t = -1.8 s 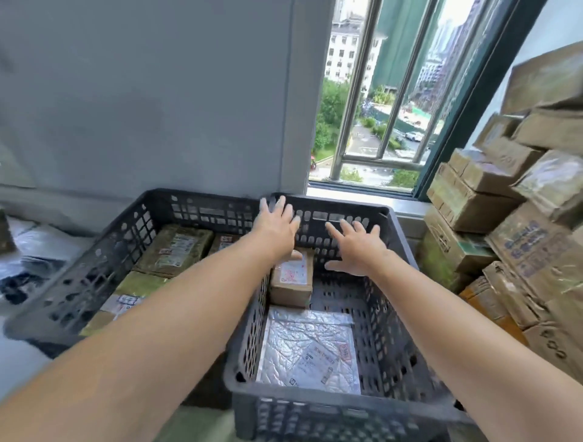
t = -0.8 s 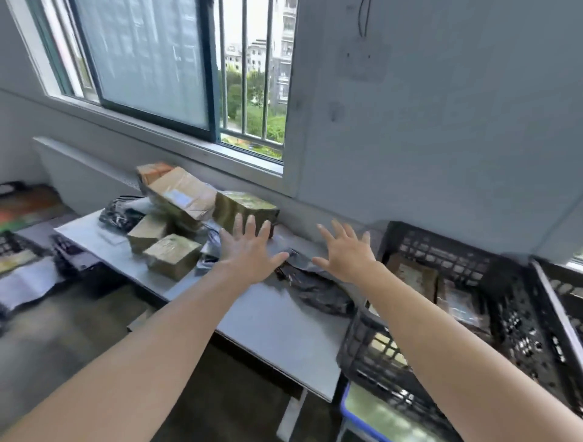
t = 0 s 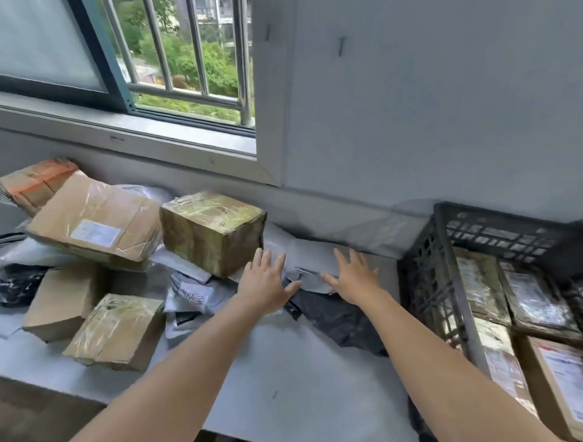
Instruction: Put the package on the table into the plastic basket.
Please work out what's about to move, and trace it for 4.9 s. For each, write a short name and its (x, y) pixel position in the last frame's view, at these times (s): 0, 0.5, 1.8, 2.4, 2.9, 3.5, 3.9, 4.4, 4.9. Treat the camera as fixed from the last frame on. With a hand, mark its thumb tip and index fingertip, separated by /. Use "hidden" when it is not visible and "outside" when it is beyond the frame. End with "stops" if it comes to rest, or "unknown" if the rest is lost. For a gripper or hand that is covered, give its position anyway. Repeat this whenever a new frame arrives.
light grey plastic mailer: (311, 262) (323, 262) (344, 223) (309, 190) (299, 186) (395, 207) outside outside outside
left hand: (299, 278)/(280, 247) (309, 273)/(295, 259) (313, 192)/(308, 198) (266, 200)/(265, 167) (248, 202)/(252, 165) (330, 208)/(341, 191) outside outside outside
right hand: (322, 272)/(337, 246) (337, 272)/(360, 266) (376, 170)/(376, 189) (331, 182)/(375, 132) (323, 176)/(370, 122) (428, 199)/(498, 143) outside outside outside

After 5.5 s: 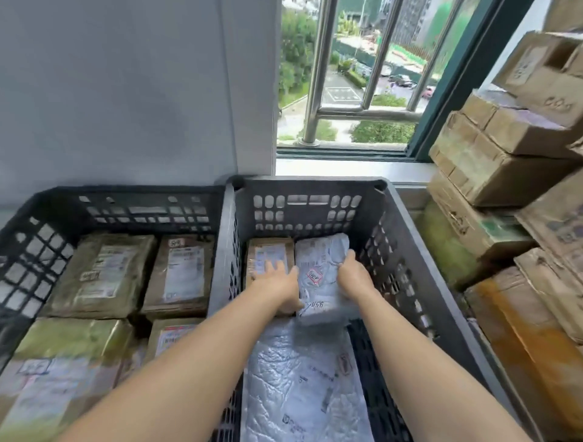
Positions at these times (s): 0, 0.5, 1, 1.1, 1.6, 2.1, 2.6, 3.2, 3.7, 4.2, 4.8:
light grey plastic mailer: (323, 276) (323, 281) (325, 290) stops
left hand: (300, 301)/(292, 263) (305, 317)/(297, 274) (310, 282)/(298, 235) (309, 264)/(296, 216) (114, 262)/(78, 182) outside outside outside outside outside outside
right hand: (350, 266)/(352, 254) (310, 314)/(320, 270) (315, 280)/(321, 243) (316, 267)/(322, 226) (158, 232)/(169, 156) outside outside outside outside outside outside

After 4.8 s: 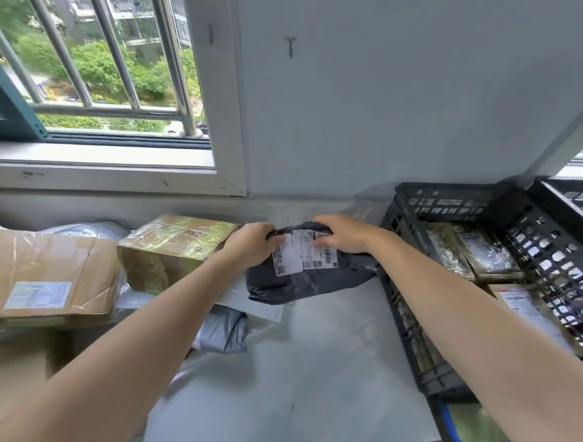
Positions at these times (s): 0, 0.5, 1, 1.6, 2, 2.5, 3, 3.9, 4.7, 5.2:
black plastic mailer: (308, 264) (284, 237) (277, 217) (268, 217) (255, 216) (289, 213) (570, 224) outside outside outside
left hand: (281, 234)/(268, 244) (272, 227)/(273, 229) (261, 224)/(267, 221) (248, 222)/(259, 216) (240, 219)/(252, 212) (277, 216)/(262, 189) (501, 212)/(492, 164) outside outside outside
right hand: (312, 244)/(314, 237) (296, 206)/(292, 175) (286, 214)/(308, 174) (283, 221)/(304, 170) (275, 221)/(298, 163) (306, 219)/(341, 164) (545, 222)/outside outside outside outside/(580, 302)

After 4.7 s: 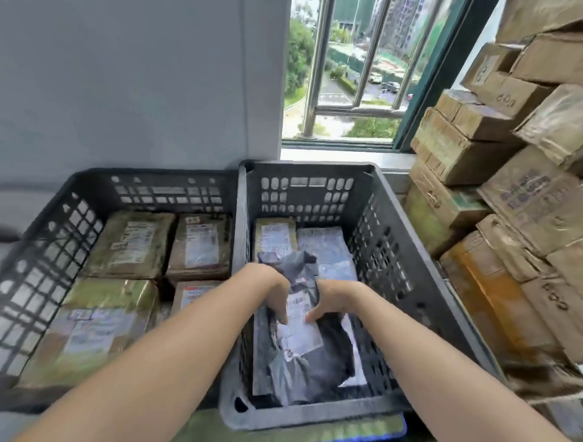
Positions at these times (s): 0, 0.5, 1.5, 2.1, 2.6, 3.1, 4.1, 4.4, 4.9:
black plastic mailer: (302, 328) (292, 339) (289, 337) hidden hidden hidden hidden hidden hidden
left hand: (290, 321)/(275, 299) (275, 318)/(275, 300) (264, 241)/(248, 189) outside outside outside outside outside outside
right hand: (306, 322)/(309, 297) (306, 359)/(288, 297) (282, 245)/(285, 186) outside outside outside outside outside outside

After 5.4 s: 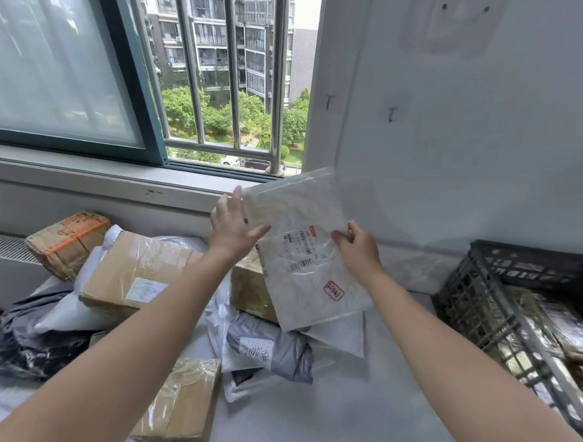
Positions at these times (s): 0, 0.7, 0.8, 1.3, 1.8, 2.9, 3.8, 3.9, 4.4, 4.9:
white padded mailer with red sticker: (305, 251) (334, 250) (341, 257) (343, 236) (360, 234) (543, 293) outside outside outside outside
left hand: (270, 223)/(237, 187) (301, 233)/(276, 202) (304, 227)/(276, 178) (305, 221)/(301, 214) (314, 225)/(307, 216) (510, 254)/(512, 254) outside outside outside outside
right hand: (334, 232)/(340, 240) (364, 232)/(365, 224) (363, 233)/(358, 226) (387, 222)/(416, 202) (408, 224)/(450, 201) outside outside outside outside outside

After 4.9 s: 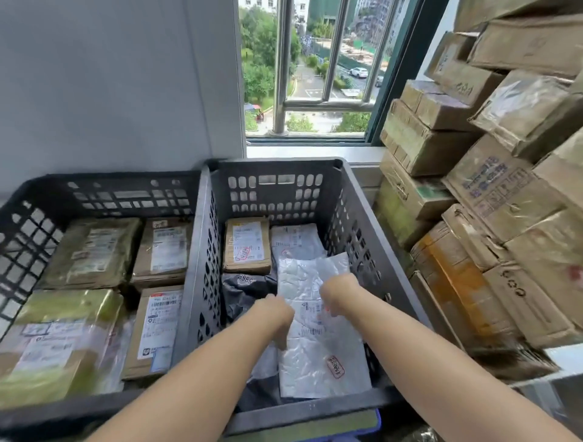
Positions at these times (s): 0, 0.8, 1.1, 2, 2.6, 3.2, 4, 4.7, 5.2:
white padded mailer with red sticker: (321, 326) (312, 327) (313, 329) (315, 331) (301, 320) (301, 320) hidden hidden hidden
left hand: (282, 340)/(278, 319) (300, 383)/(307, 350) (292, 356)/(306, 332) (295, 373)/(308, 341) (287, 295)/(275, 254) (21, 282)/outside outside outside outside
right hand: (335, 308)/(331, 301) (316, 275)/(309, 268) (316, 286)/(310, 281) (306, 305)/(293, 263) (293, 273)/(289, 221) (40, 260)/(48, 181) outside outside outside

